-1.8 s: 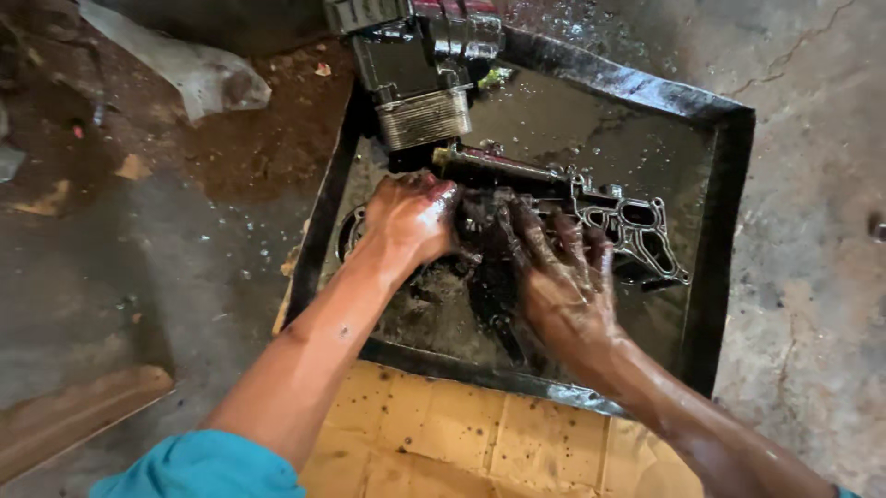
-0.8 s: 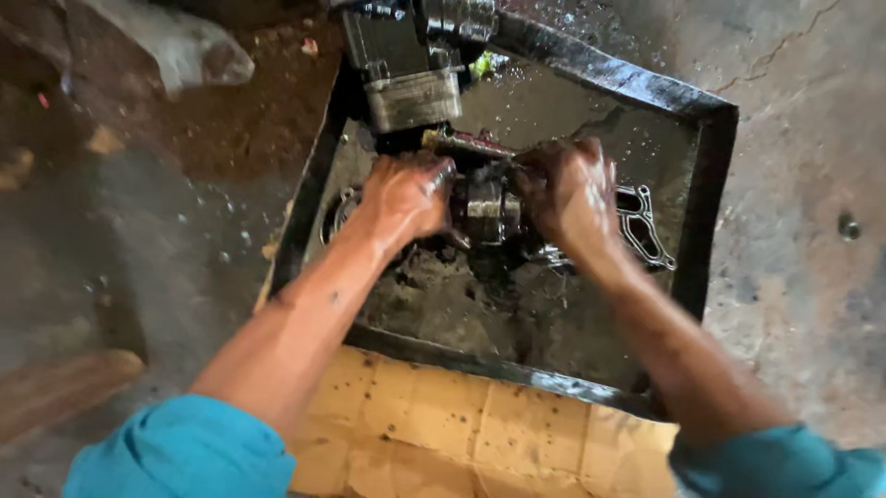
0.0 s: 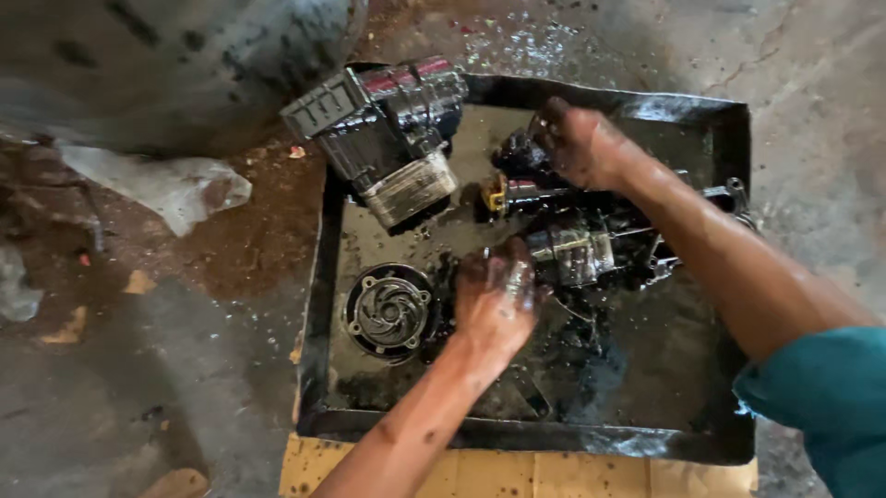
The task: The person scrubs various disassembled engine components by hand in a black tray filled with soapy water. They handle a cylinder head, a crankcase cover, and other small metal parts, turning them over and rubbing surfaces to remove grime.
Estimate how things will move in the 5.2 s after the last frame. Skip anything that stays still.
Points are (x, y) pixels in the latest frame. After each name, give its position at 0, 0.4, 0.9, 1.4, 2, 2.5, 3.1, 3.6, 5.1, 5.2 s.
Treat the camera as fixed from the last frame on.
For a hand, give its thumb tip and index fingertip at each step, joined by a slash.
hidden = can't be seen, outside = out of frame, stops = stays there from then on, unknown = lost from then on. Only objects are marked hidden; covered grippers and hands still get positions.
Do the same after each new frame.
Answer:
long metal oil filter housing with ports: (609, 238) (611, 261) (709, 328) (687, 302) stops
round water pump with impeller and pulley: (389, 311) (389, 311) (389, 311) (408, 310) (504, 230) (500, 233) (488, 233) (494, 237) (483, 215) (473, 223)
dark oily scrubbing rag: (523, 152) (596, 140) (579, 191) (485, 162) (557, 205) (577, 174) (506, 187) (526, 207) (543, 166) (509, 173)
left hand: (540, 292)/(514, 243) (576, 318)/(524, 245) (724, 478)/(753, 461) (441, 334)/(379, 281) (522, 269)/(497, 201) (521, 274)/(477, 216) (490, 255)/(469, 197) (499, 275)/(472, 190) (479, 262)/(441, 191) (480, 265)/(441, 194)
right hand: (550, 140)/(538, 116) (624, 134)/(597, 115) (601, 186)/(570, 174) (482, 203)/(482, 158) (552, 204)/(544, 181) (575, 184)/(578, 172) (515, 208)/(496, 181) (544, 232)/(508, 191) (531, 155)/(524, 154) (507, 182)/(496, 157)

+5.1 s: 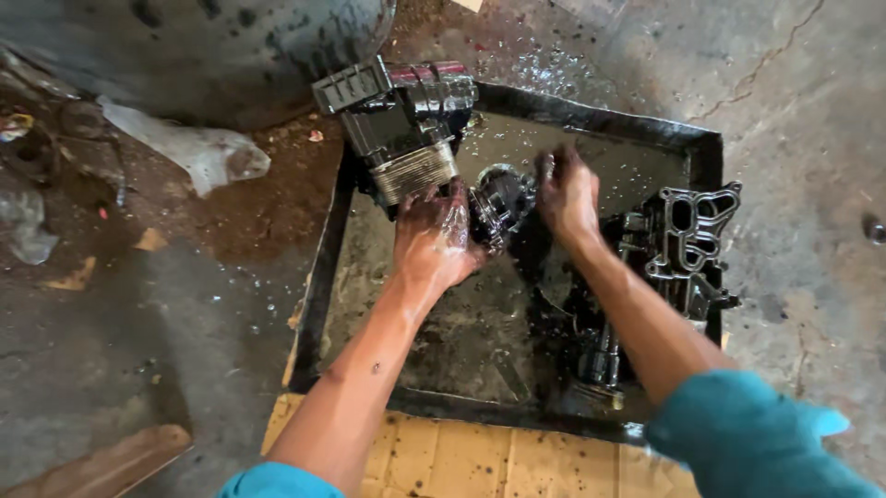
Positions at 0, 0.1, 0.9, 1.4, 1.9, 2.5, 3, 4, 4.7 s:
round water pump with impeller and pulley: (493, 205) (483, 211) (475, 224) (488, 222) (484, 218) (477, 229) (479, 240) (471, 236) (455, 241)
dark oily scrubbing rag: (551, 166) (519, 170) (495, 212) (509, 211) (547, 232) (527, 222) (518, 234) (538, 216) (494, 250)
left hand: (485, 250)/(455, 180) (485, 253)/(455, 182) (472, 253)/(465, 187) (489, 248)/(484, 177) (477, 233)/(462, 183) (473, 276)/(440, 189) (477, 279)/(461, 190) (470, 281)/(457, 193) (469, 266)/(442, 187)
right hand: (541, 155)/(534, 153) (516, 179)/(508, 154) (512, 225)/(507, 190) (511, 228)/(498, 189) (567, 233)/(560, 219) (542, 229)/(517, 203) (525, 260)/(501, 230) (563, 213)/(537, 192) (495, 261)/(498, 227)

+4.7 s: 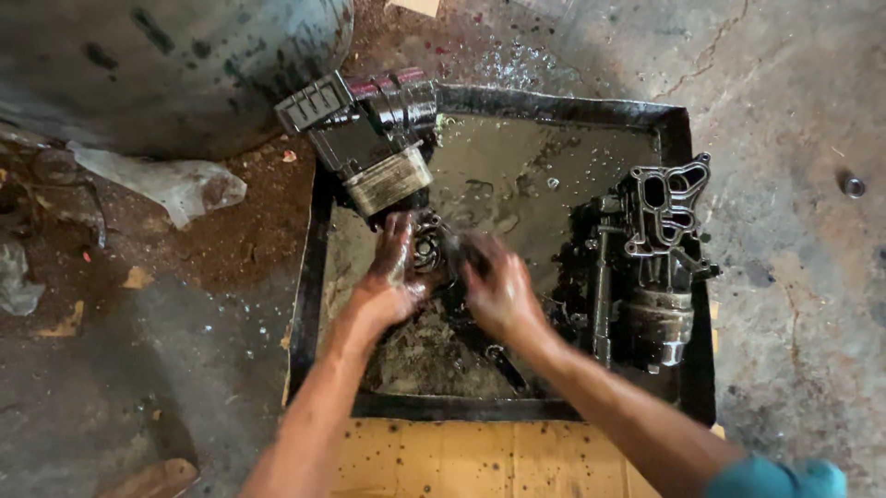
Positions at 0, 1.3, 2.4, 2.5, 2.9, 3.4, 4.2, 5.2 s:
round water pump with impeller and pulley: (426, 252) (464, 233) (464, 234) (464, 239) (462, 248) (463, 258) (439, 249) (440, 256)
dark oily scrubbing rag: (467, 256) (496, 214) (497, 258) (498, 275) (485, 294) (528, 242) (487, 195) (538, 206)
left hand: (444, 275)/(406, 199) (458, 274)/(438, 203) (482, 254)/(440, 198) (490, 252)/(441, 185) (463, 285)/(437, 212) (468, 307)/(435, 265) (427, 250)/(449, 246) (423, 241)/(454, 242)
right hand: (469, 267)/(468, 232) (503, 214)/(501, 189) (501, 302)/(479, 251) (505, 313)/(480, 265) (489, 321)/(479, 279) (533, 239)/(520, 217) (496, 206)/(465, 179) (547, 229)/(526, 194)

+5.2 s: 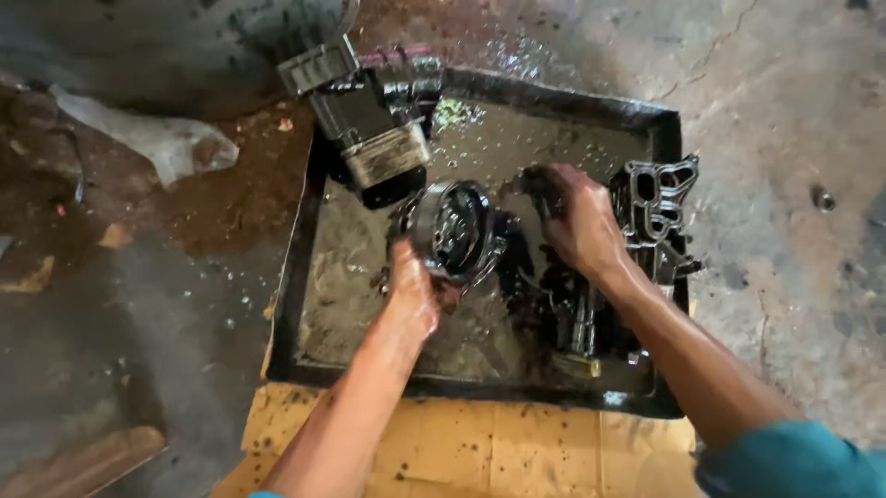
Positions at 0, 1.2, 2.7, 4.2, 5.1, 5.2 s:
round water pump with impeller and pulley: (446, 231) (418, 226) (480, 241) (439, 239) (417, 214) (423, 214)
dark oily scrubbing rag: (543, 191) (498, 240) (491, 176) (483, 198) (475, 154) (466, 168)
left hand: (430, 214)/(460, 219) (423, 222)/(439, 211) (463, 247)/(471, 236) (429, 259)/(415, 230) (438, 235)/(407, 213) (435, 232)/(402, 202)
right hand: (549, 214)/(531, 179) (500, 245)/(496, 211) (488, 168)/(489, 178) (482, 193)/(473, 179) (482, 201)/(479, 188) (477, 197)/(479, 187)

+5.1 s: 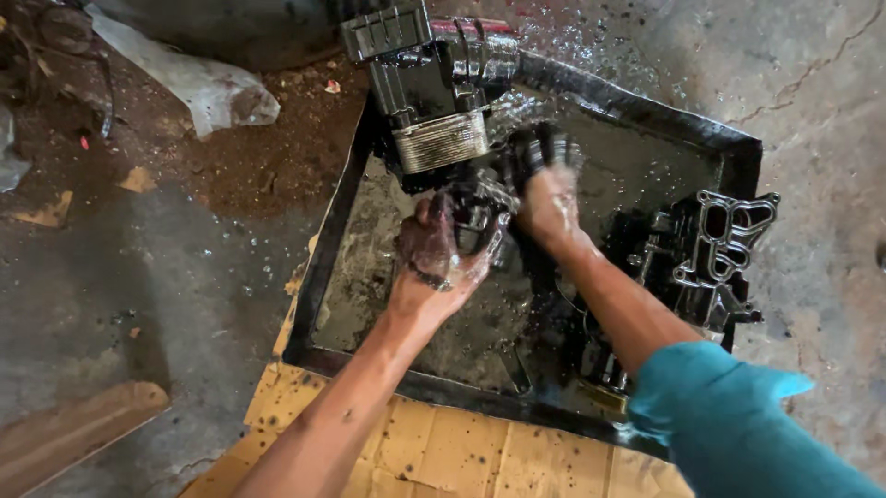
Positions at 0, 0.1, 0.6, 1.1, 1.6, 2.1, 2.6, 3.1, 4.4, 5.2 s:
round water pump with impeller and pulley: (473, 214) (481, 216) (493, 219) (493, 242) (489, 228) (497, 242) (511, 269) (511, 268) (507, 233) (510, 226)
dark oily scrubbing rag: (533, 152) (522, 166) (575, 211) (542, 235) (551, 164) (581, 199) (561, 275) (551, 266) (563, 220) (549, 206)
left hand: (493, 242)/(461, 210) (488, 237)/(461, 200) (488, 259)/(467, 212) (480, 241)/(473, 254) (447, 231)/(455, 226) (468, 236)/(452, 194) (507, 299)/(491, 236) (514, 306)/(509, 239) (490, 273)/(469, 204) (488, 272)/(477, 192)
right hand: (530, 204)/(529, 190) (527, 200)/(531, 189) (555, 217)/(568, 176) (535, 243)/(531, 242) (576, 194)/(561, 151) (579, 225)/(572, 183) (569, 324)/(535, 274) (566, 319)/(541, 307) (571, 231)/(551, 208) (548, 226)/(519, 207)

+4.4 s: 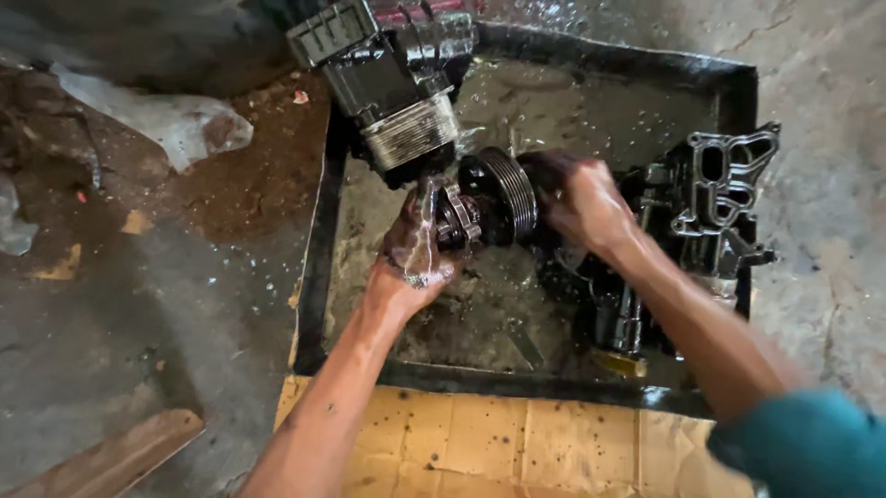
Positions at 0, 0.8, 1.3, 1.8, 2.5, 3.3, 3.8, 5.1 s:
round water pump with impeller and pulley: (485, 203) (488, 196) (496, 193) (495, 192) (495, 232) (486, 217) (479, 191) (494, 216)
dark oily scrubbing rag: (547, 180) (520, 169) (549, 182) (571, 148) (543, 202) (524, 230) (505, 239) (505, 175)
left hand: (475, 247)/(442, 182) (476, 246)/(450, 169) (486, 243)/(461, 166) (503, 228)/(440, 183) (478, 281)/(474, 197) (473, 195)/(475, 170) (494, 204)/(480, 162) (466, 177)/(467, 159)
right hand: (557, 190)/(534, 170) (523, 189)/(491, 175) (515, 203)/(505, 170) (577, 140)/(580, 138) (535, 210)/(529, 205) (531, 242)/(538, 218) (510, 244)/(510, 233) (515, 191)/(516, 167)

